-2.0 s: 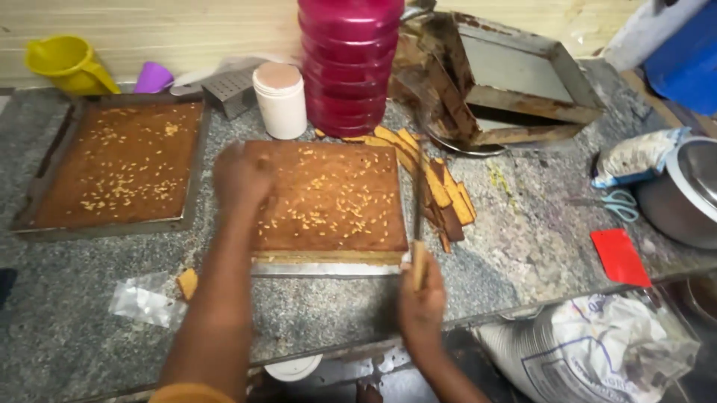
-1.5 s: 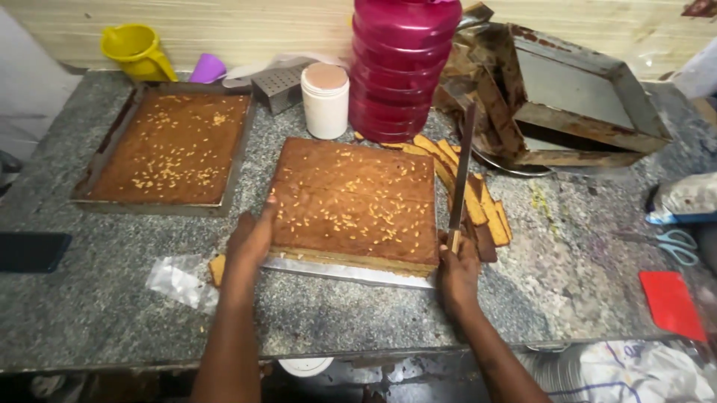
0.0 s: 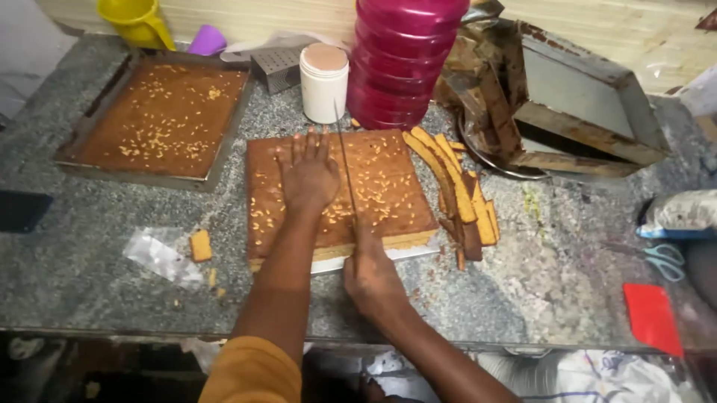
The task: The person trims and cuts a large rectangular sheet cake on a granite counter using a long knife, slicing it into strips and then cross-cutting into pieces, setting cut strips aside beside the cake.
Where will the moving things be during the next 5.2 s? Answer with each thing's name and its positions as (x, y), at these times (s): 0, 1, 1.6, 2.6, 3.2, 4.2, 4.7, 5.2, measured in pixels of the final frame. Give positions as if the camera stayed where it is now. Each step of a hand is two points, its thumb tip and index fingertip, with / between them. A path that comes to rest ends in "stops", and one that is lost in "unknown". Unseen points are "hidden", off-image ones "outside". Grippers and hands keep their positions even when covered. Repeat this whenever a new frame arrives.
long knife with wooden handle: (350, 185) (346, 194) (345, 193) (344, 192) (343, 195) (346, 204) stops

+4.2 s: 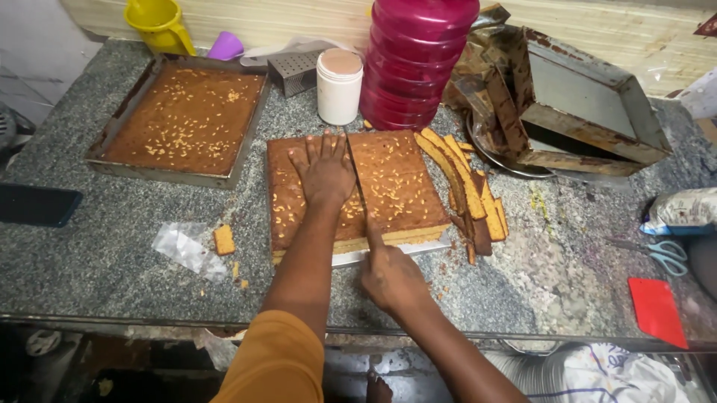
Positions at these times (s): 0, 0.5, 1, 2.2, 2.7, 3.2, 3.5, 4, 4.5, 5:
long knife with wooden handle: (362, 199) (363, 201) (366, 197) (365, 203) (373, 214) (371, 218) (369, 217) (372, 230) (372, 233) (374, 250)
left hand: (345, 156)/(339, 132) (345, 156)/(341, 132) (347, 156)/(341, 133) (348, 158)/(342, 132) (353, 165)/(346, 136) (356, 185)/(349, 162) (355, 186)/(351, 161) (357, 187)/(351, 161) (357, 188)/(349, 161) (370, 190)/(353, 160)
right hand: (368, 259)/(377, 213) (374, 257)/(375, 212) (374, 257)/(378, 210) (373, 255)/(379, 219) (383, 271)/(388, 229) (386, 285)/(389, 242) (381, 284)/(386, 238) (382, 292)/(387, 248) (384, 304)/(386, 250) (384, 318)/(389, 268)

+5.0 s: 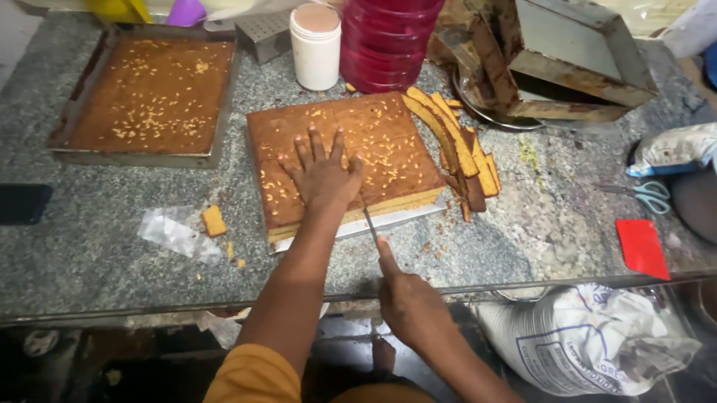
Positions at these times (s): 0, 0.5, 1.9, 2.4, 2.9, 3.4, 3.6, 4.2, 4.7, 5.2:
long knife with wooden handle: (369, 219) (370, 227) hidden (415, 156) (400, 152) stops
left hand: (359, 158)/(338, 128) (359, 160)/(339, 131) (363, 158)/(342, 130) (377, 140)/(361, 110) (375, 123)/(365, 93) stops

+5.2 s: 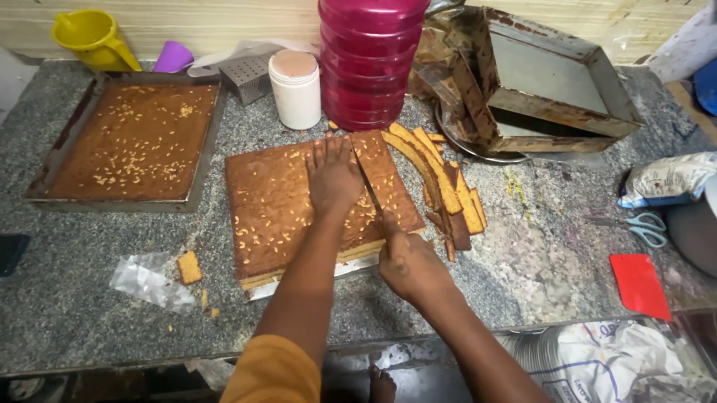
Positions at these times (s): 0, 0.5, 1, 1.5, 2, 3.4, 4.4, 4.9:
long knife with wooden handle: (373, 198) (373, 201) (375, 209) (380, 220) (378, 219) (383, 244) stops
left hand: (350, 163)/(342, 135) (350, 166)/(342, 138) (354, 177)/(344, 149) (356, 176)/(347, 150) (359, 194)/(349, 165) (373, 192)/(365, 168) stops
right hand: (390, 247)/(390, 211) (388, 248)/(388, 212) (397, 263)/(392, 221) (400, 274)/(396, 232) (395, 273)/(395, 230) (406, 322)/(404, 269) (395, 302)/(396, 259) (402, 310)/(401, 264)

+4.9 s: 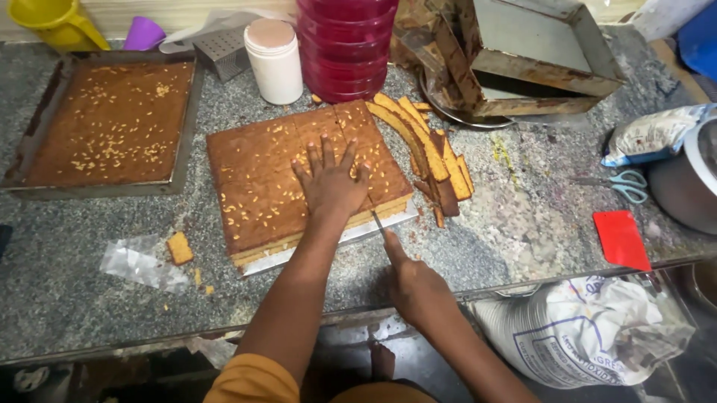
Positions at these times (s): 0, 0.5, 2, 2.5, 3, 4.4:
long knife with wooden handle: (375, 216) (376, 224) hidden (357, 211) (260, 170) (254, 174)
left hand: (365, 165)/(352, 138) (364, 165)/(351, 140) (367, 168)/(353, 141) (286, 150)/(272, 109) (252, 153)/(244, 126) (251, 156)/(242, 127)
right hand: (396, 275)/(393, 231) (398, 288)/(397, 246) unknown

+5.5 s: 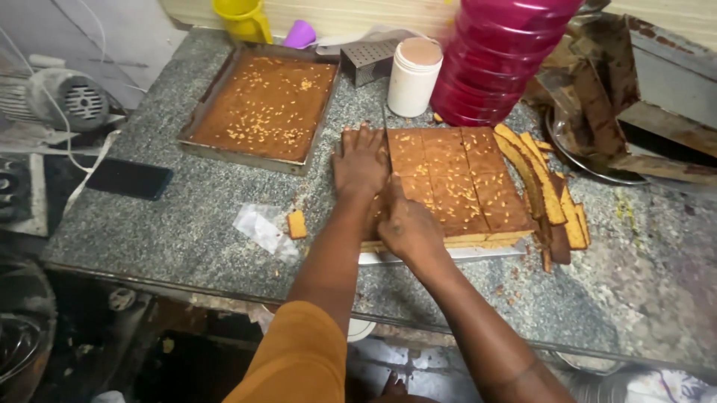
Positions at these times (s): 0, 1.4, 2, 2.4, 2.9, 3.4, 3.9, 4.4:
long knife with wooden handle: (391, 168) (390, 175) (390, 182) (390, 189) (392, 200) (394, 211) (393, 222) (391, 227)
left hand: (380, 150)/(377, 126) (381, 149)/(378, 125) (379, 155)/(376, 131) (380, 167)/(376, 138) (380, 169)/(375, 140) (379, 170)/(376, 140) (379, 173)/(375, 144) (382, 182)/(378, 156)
right hand: (388, 219)/(396, 174) (394, 211)/(400, 185) (399, 221)/(401, 190) (400, 236)/(400, 206) (403, 248)/(404, 220) (402, 267)/(405, 230) (401, 286)/(406, 244) (402, 293)/(408, 248)

